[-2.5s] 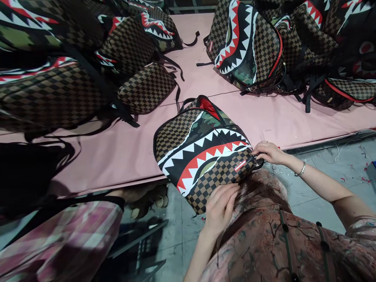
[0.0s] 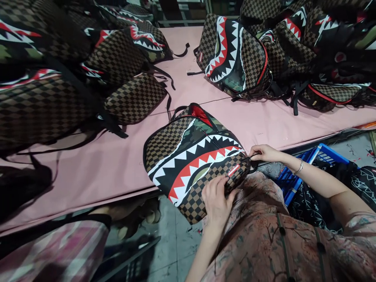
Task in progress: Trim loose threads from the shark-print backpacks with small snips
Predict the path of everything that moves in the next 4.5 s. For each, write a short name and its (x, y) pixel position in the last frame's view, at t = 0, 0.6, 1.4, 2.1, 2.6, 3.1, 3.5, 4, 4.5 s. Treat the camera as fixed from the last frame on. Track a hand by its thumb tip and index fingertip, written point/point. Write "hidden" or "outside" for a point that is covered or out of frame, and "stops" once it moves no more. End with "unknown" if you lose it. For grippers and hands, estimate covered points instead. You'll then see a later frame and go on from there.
checkered shark-print backpack: (194, 161) (194, 161) (192, 162) (191, 163) (192, 165) (197, 168) stops
small thread snips: (251, 157) (246, 153) (241, 156) (236, 162) (240, 152) (234, 144) hidden hidden hidden
left hand: (234, 188)/(229, 182) (232, 187)/(231, 182) (230, 188)/(229, 183) (230, 188)/(230, 184) (227, 176)/(225, 173) (235, 191)/(240, 197) (193, 203)/(181, 190) (184, 205)/(165, 201) (185, 205)/(164, 201)
right hand: (250, 160)/(250, 159) (247, 160)/(247, 159) (243, 163)/(243, 161) (236, 169)/(235, 168) (236, 157)/(236, 155) (231, 147)/(231, 145) (205, 125)/(205, 125) (202, 125)/(200, 124) (202, 125)/(201, 124)

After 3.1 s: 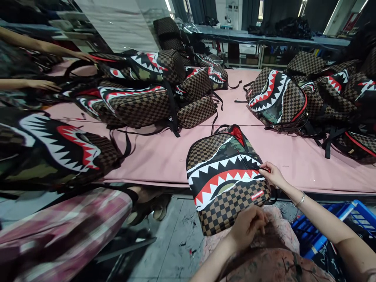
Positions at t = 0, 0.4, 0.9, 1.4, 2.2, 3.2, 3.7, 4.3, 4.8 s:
checkered shark-print backpack: (226, 179) (226, 178) (226, 180) (226, 181) (227, 181) (225, 180) (230, 182) (253, 165) (255, 164)
small thread snips: (263, 168) hidden hidden hidden hidden (253, 144) (250, 163) (243, 206) (264, 211)
left hand: (261, 215)/(264, 223) (218, 211)/(213, 195) (208, 211)/(194, 201) (209, 212)/(194, 200) (208, 211)/(194, 201) (205, 211)/(191, 203) (210, 202)/(198, 197) (221, 206)/(227, 207) (226, 173)/(218, 156)
right hand: (260, 170)/(260, 168) (241, 145)/(240, 144) (238, 144)/(237, 142) (238, 143)/(237, 143) (239, 142)/(238, 142) (252, 142)/(253, 144) unknown

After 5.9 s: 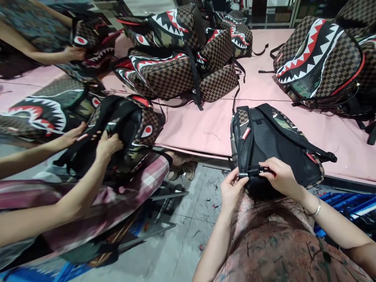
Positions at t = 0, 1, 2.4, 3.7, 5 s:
small thread snips: (263, 168) (256, 173) (247, 151) (239, 153) (233, 156)
left hand: (248, 178)/(243, 167) (250, 180)/(244, 168) (230, 169)/(233, 168) (232, 168)/(235, 165) unknown
right hand: (261, 172)/(259, 167) (257, 173)/(257, 173) (244, 154)/(242, 151) (233, 160)/(236, 155) (229, 160)/(234, 158)

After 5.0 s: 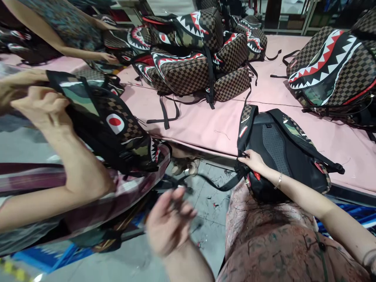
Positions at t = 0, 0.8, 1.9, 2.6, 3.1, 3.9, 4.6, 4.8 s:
small thread snips: (244, 155) (256, 176) (262, 170) (266, 175) (264, 168) (252, 165) stops
right hand: (240, 159)/(245, 157) (256, 176)/(255, 178) (266, 172)/(263, 172) (265, 176)/(264, 177) (256, 168)/(260, 176) (245, 167)/(242, 165) (247, 174)/(246, 168) (248, 173)/(246, 167)

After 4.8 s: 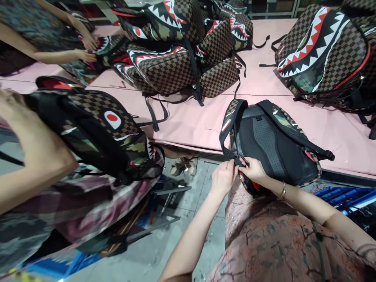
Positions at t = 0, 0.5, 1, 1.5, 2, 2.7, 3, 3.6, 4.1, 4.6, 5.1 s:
checkered shark-print backpack: (274, 145) (274, 144) (276, 145) (275, 145) (276, 146) (284, 150) (283, 152) hidden hidden hidden (284, 152)
small thread snips: (244, 162) (240, 163) (247, 165) (258, 173) (260, 172) (274, 171) (269, 172) (257, 168) (258, 169) (259, 170) (280, 171)
left hand: (236, 167)/(235, 161) (232, 166)/(234, 163) (235, 169)/(236, 174) (243, 171)/(243, 168) (249, 173)/(248, 170) (265, 170)/(264, 168) (264, 171)/(263, 170) unknown
right hand: (240, 168)/(238, 163) (237, 169)/(235, 167) (240, 174)/(239, 167) (255, 174)/(252, 174) (256, 175)/(254, 176) (273, 174)/(270, 170) (270, 175)/(268, 172) (256, 170)/(255, 168) unknown

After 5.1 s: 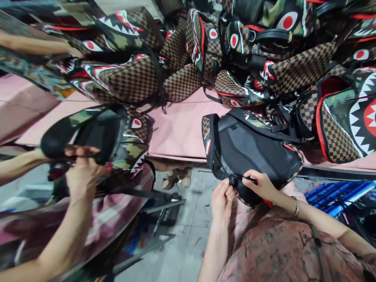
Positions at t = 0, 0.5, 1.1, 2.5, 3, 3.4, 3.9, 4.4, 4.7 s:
checkered shark-print backpack: (254, 155) (247, 158) (244, 159) (248, 134) (246, 130) (244, 126) (241, 164) (240, 168) (244, 169)
small thread snips: (250, 179) (290, 149) (288, 167) hidden hidden hidden (281, 168) (283, 184) (286, 184)
left hand: (229, 182)/(226, 188) (211, 181)/(208, 183) (227, 163)/(225, 158) unknown
right hand: (244, 181)/(244, 182) (286, 151)/(284, 146) (279, 173)/(279, 167) (261, 160)/(263, 155) unknown

